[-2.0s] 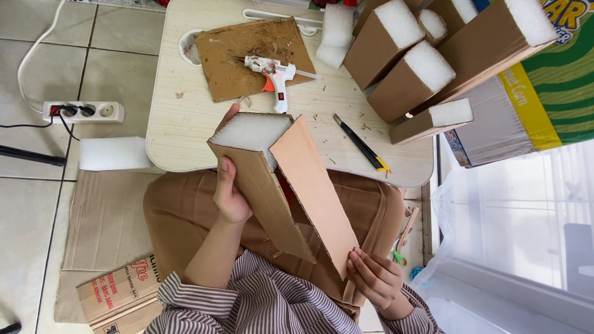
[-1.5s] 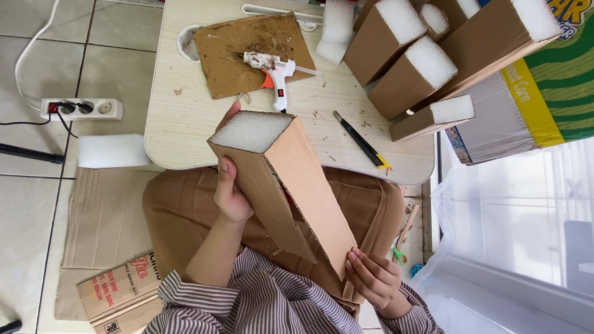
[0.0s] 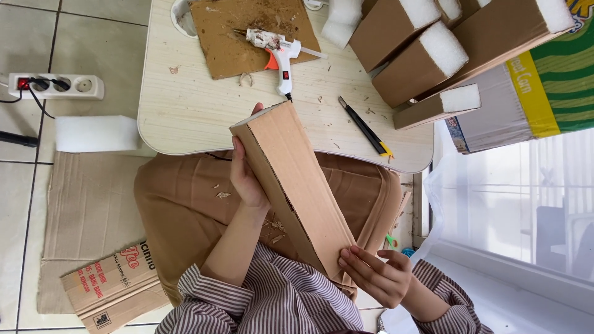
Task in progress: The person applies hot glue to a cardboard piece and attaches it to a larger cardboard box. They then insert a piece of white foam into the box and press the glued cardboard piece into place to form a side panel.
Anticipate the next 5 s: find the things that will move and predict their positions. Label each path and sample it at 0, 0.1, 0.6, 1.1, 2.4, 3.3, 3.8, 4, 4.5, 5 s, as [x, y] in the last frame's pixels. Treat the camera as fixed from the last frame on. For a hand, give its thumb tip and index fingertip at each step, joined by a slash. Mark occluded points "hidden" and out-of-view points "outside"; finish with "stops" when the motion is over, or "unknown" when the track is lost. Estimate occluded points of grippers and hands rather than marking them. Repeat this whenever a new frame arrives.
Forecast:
long cardboard box with white foam end: [283, 190] [283, 191] [299, 194] [308, 197] [317, 201] [324, 220] [329, 226] [329, 224] [331, 227] [330, 230]
long cardboard strip: [302, 187] [301, 188] [328, 206] [348, 209] [356, 216] [370, 227] [380, 230] [378, 229] [379, 231] [377, 238]
left hand: [236, 140]/[257, 109] [235, 140]/[257, 110] [258, 162]/[272, 134] [287, 212]/[287, 141] [297, 224]/[290, 154] [313, 250]/[295, 186] [320, 258]/[309, 212] [317, 255]/[309, 208] [321, 256]/[311, 208] [322, 256]/[307, 209]
right hand: [347, 271]/[340, 262] [348, 273]/[339, 263] [329, 228]/[369, 168] [330, 242]/[368, 186] [344, 248]/[392, 203] [360, 260]/[399, 209] [383, 269]/[408, 217] [389, 248]/[393, 217] [379, 257]/[378, 217] [376, 266]/[378, 226]

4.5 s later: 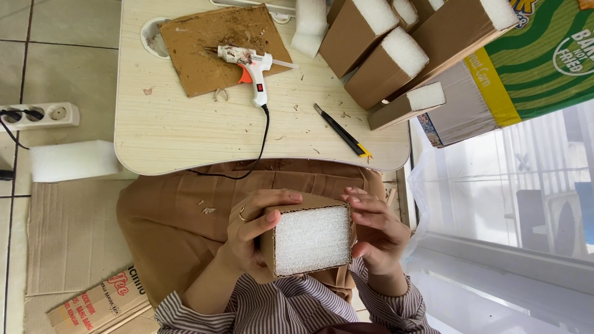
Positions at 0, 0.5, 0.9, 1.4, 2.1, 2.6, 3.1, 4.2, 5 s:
long cardboard box with white foam end: [306, 235] [306, 238] [306, 238] [305, 238] [301, 223] [306, 209] [304, 218] [289, 221] [290, 226]
long cardboard strip: [352, 234] [350, 241] [350, 240] [349, 238] [342, 211] [344, 197] [347, 211] [298, 241] [291, 256]
left hand: [300, 264]/[282, 219] [300, 264]/[278, 220] [297, 262]/[278, 220] [302, 268]/[277, 219] [304, 251]/[268, 201] [311, 238]/[280, 183] [304, 254]/[275, 190] [258, 176]/[288, 145] [253, 193]/[299, 156]
right hand: [355, 259]/[351, 220] [353, 268]/[352, 228] [350, 269]/[350, 230] [348, 267]/[346, 228] [364, 269]/[340, 239] [411, 246]/[342, 217] [405, 231]/[342, 227] [342, 195]/[352, 162] [317, 230]/[325, 216]

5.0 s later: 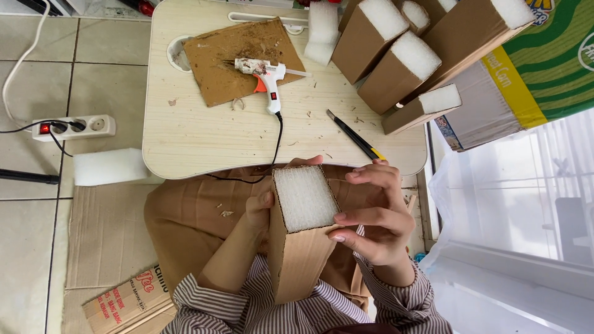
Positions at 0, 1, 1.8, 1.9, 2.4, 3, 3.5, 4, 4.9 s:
long cardboard box with white foam end: [302, 232] [300, 229] [309, 220] [310, 221] [309, 220] [297, 208] [304, 208] [317, 199] [299, 171]
long cardboard strip: [303, 262] [310, 262] [352, 221] [353, 222] [352, 220] [331, 212] [337, 212] [349, 204] [327, 171]
left hand: [267, 199]/[313, 163] [279, 212]/[319, 168] [308, 256]/[287, 189] [307, 256]/[288, 189] [304, 252]/[284, 189] [292, 183]/[269, 134] [302, 181]/[275, 133] [323, 197]/[283, 126] [294, 185]/[273, 159]
right hand: [327, 237]/[335, 222] [325, 248]/[323, 239] [340, 262]/[371, 175] [342, 261]/[374, 177] [340, 257]/[383, 168] [338, 204]/[340, 170] [338, 201]/[343, 174] [354, 196]/[360, 167] [372, 167]/[357, 147]

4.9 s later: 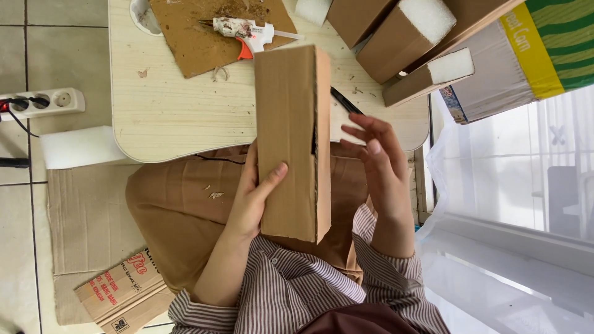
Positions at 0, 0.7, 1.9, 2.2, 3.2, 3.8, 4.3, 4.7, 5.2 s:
long cardboard box with white foam end: [291, 147] [280, 124] [341, 153] [345, 150] [342, 151] [335, 151] [333, 135] [330, 121] [332, 120]
long cardboard strip: [323, 147] [265, 114] [304, 149] [309, 142] [309, 140] [302, 149] [307, 132] [306, 118] [302, 116]
left hand: [287, 164]/[262, 134] [266, 123]/[291, 123] [328, 185]/[305, 113] [336, 184]/[313, 113] [321, 183]/[314, 113] [286, 172]/[307, 76] [292, 162]/[307, 103] [294, 163]/[303, 113] [296, 176]/[305, 118]
right hand: [374, 142]/[357, 118] [346, 234]/[351, 179] [351, 165]/[357, 142] [352, 152]/[353, 137] [341, 152]/[351, 135] [336, 141]/[346, 124] [357, 112]/[358, 104] [325, 152]/[349, 106] [322, 150]/[347, 104]

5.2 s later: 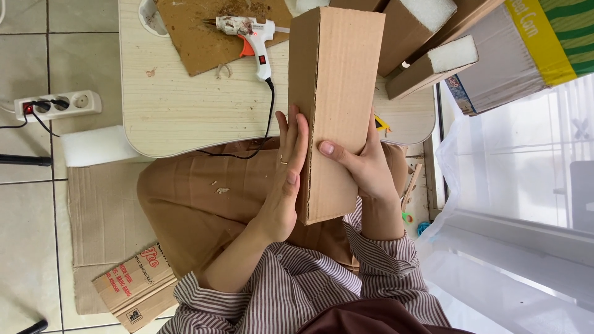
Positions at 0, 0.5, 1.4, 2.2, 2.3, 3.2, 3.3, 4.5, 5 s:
long cardboard box with white foam end: [332, 115] [336, 113] [332, 100] [337, 104] [342, 100] [346, 104] [330, 115] [243, 115] [337, 127]
long cardboard strip: [302, 111] [301, 107] [300, 98] [300, 101] [305, 98] [367, 104] [349, 113] [267, 84] [345, 161]
left hand: [293, 172]/[304, 113] [291, 200]/[301, 111] [276, 221]/[296, 122] [284, 237]/[293, 127] [287, 241]/[290, 131] [290, 146]/[272, 96] [307, 148]/[305, 105] [269, 162]/[207, 139] [251, 319]/[271, 307]
right hand: [323, 146]/[349, 99] [311, 139]/[361, 87] [321, 144]/[361, 91] [318, 145]/[368, 87] [323, 145]/[375, 88] [383, 145]/[333, 119] [366, 143]/[329, 128] [356, 162]/[352, 160] [375, 136]/[379, 115]

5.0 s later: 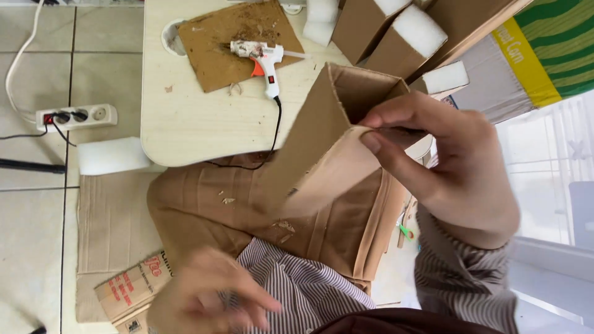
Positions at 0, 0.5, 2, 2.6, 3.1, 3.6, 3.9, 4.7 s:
long cardboard box with white foam end: [332, 141] [338, 172] [356, 188] [336, 168] [327, 160] [325, 189] [333, 207] [338, 209]
long cardboard strip: [340, 172] [350, 195] [356, 203] [340, 181] [337, 189] [366, 211] hidden hidden
left hand: [252, 320]/[271, 309] [326, 198]/[355, 155] [329, 167]/[344, 131] [305, 179]/[312, 131] [316, 207]/[311, 128] [304, 176]/[311, 161] [316, 207]/[317, 191] [283, 174]/[280, 170]
right hand: [367, 149]/[369, 130] [361, 188]/[363, 170] [344, 163]/[348, 163] [347, 123]/[347, 118] [342, 185]/[345, 183] [350, 221]/[352, 218] [374, 237]/[372, 244] [389, 227]/[387, 232]

